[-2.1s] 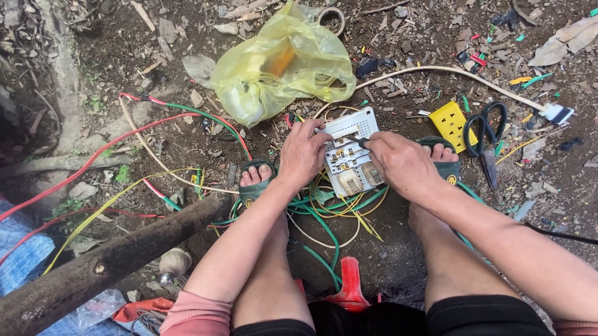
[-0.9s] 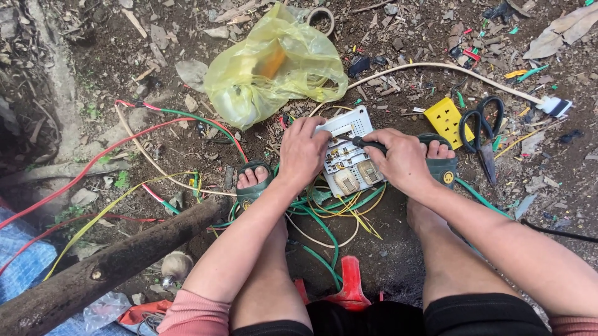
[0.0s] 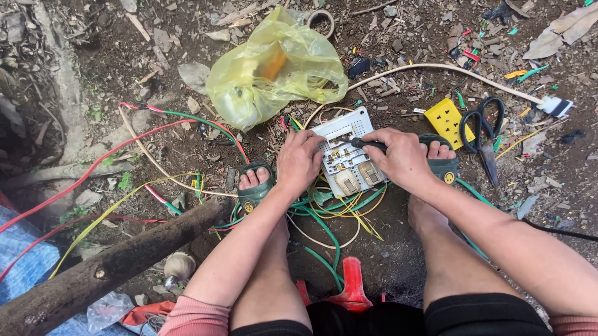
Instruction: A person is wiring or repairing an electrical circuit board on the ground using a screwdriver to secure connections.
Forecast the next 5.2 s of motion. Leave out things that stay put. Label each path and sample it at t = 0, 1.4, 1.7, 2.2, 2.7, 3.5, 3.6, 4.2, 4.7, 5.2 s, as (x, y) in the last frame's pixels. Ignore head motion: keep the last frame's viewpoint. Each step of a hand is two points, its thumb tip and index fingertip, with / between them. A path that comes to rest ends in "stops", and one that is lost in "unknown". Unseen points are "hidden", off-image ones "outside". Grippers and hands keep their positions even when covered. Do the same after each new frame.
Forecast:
black-handled screwdriver: (362, 143) (355, 140) (357, 141) (354, 140) (346, 138) stops
left hand: (320, 152)/(323, 144) (327, 165)/(324, 142) (326, 164)/(323, 140) (325, 165)/(323, 137) (326, 167)/(323, 137) (325, 167)/(323, 136) (325, 167)/(323, 137) (325, 169)/(322, 138) stops
right hand: (368, 149)/(364, 141) (363, 143)/(358, 135) (367, 147)/(363, 136) (363, 146)/(360, 135) (359, 142)/(352, 131) (358, 139)/(350, 131) (357, 141)/(351, 133) (363, 139)/(354, 134) (356, 140)/(353, 133) (357, 142)/(349, 134)

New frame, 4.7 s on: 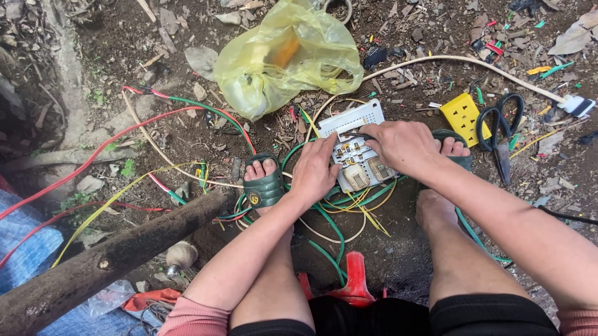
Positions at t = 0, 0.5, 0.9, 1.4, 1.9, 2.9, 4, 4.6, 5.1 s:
left hand: (336, 167)/(333, 133) (338, 168)/(333, 134) (336, 166)/(333, 134) (336, 140)/(340, 132) (333, 141)/(337, 134) (332, 147)/(336, 135) stops

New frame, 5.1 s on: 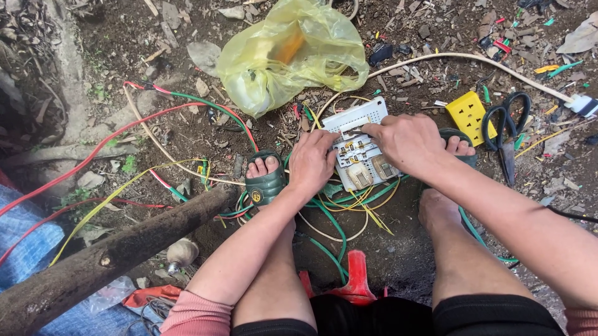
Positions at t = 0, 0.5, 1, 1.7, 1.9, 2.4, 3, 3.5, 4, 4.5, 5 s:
left hand: (334, 153)/(338, 137) (333, 153)/(336, 139) (333, 154)/(336, 139) (333, 156)/(337, 140) (333, 156)/(337, 141) (333, 156)/(338, 141) (340, 143)/(346, 136) (337, 151)/(348, 134) (333, 155)/(348, 137) (343, 160)/(347, 133) (347, 161)/(348, 133)
right hand: (374, 133)/(367, 127) (379, 129)/(369, 126) (378, 129)/(372, 129) (375, 127)/(369, 129) (379, 127)/(371, 130) (384, 126)/(372, 127) (383, 126)/(374, 129) (381, 135)/(373, 129) (381, 131)/(370, 123) (380, 129)/(372, 129) (379, 124)/(371, 128)

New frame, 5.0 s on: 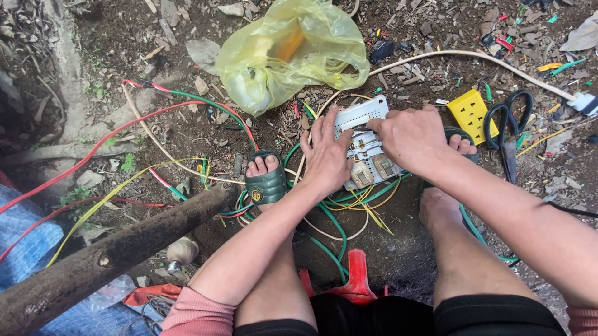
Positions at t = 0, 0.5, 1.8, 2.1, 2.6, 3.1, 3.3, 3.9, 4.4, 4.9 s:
black-handled screwdriver: (363, 128) (364, 128) (371, 131) (370, 135) (367, 147) (352, 148) (351, 146) (356, 153) hidden hidden
thin yellow wire bundle: (362, 198) (362, 198) (362, 198) (362, 198) (362, 198) (362, 198) (362, 198) (362, 198) (357, 198) (344, 184)
left hand: (348, 160)/(349, 132) (349, 160)/(350, 133) (349, 161)/(350, 134) (343, 148)/(348, 134) (336, 139)/(338, 135) (336, 137)/(340, 134) (336, 140)/(341, 137) (341, 146)/(345, 142) (334, 157)/(336, 148) (313, 183)/(315, 175)
right hand: (381, 123)/(372, 127) (380, 126)/(376, 128) (382, 137)/(375, 128) (383, 141)/(376, 132) (377, 155)/(370, 142) (370, 166)/(352, 140) (372, 164)/(354, 138) (372, 167)/(353, 139) (396, 142)/(379, 125) (375, 139)/(362, 130)

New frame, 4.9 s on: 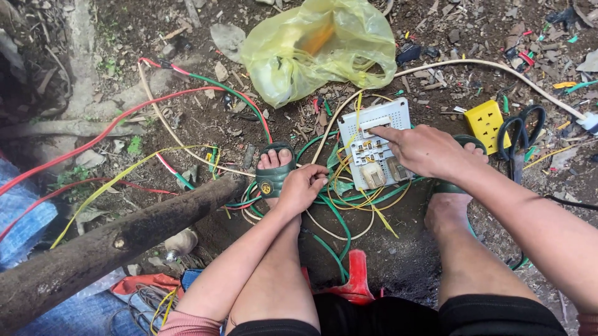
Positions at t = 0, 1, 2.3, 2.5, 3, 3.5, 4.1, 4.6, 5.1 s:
thin yellow wire bundle: (355, 185) (350, 184) (348, 184) (349, 185) (348, 186) (360, 198) (365, 199) stops
left hand: (323, 182)/(325, 173) (322, 181)/(326, 172) (323, 180)/(326, 172) (323, 181)/(326, 172) (332, 163)/(337, 155) (366, 136)/(364, 133) (360, 137)/(368, 132) (336, 142)/(345, 128) (378, 144)/(380, 135)
right hand: (398, 143)/(383, 132) (386, 142)/(375, 128) (384, 142)/(382, 139) (389, 141)/(390, 144) (385, 140)/(388, 141) (378, 134)/(380, 134) (385, 148)/(392, 140) (368, 150)/(393, 146) (377, 147)/(386, 141)

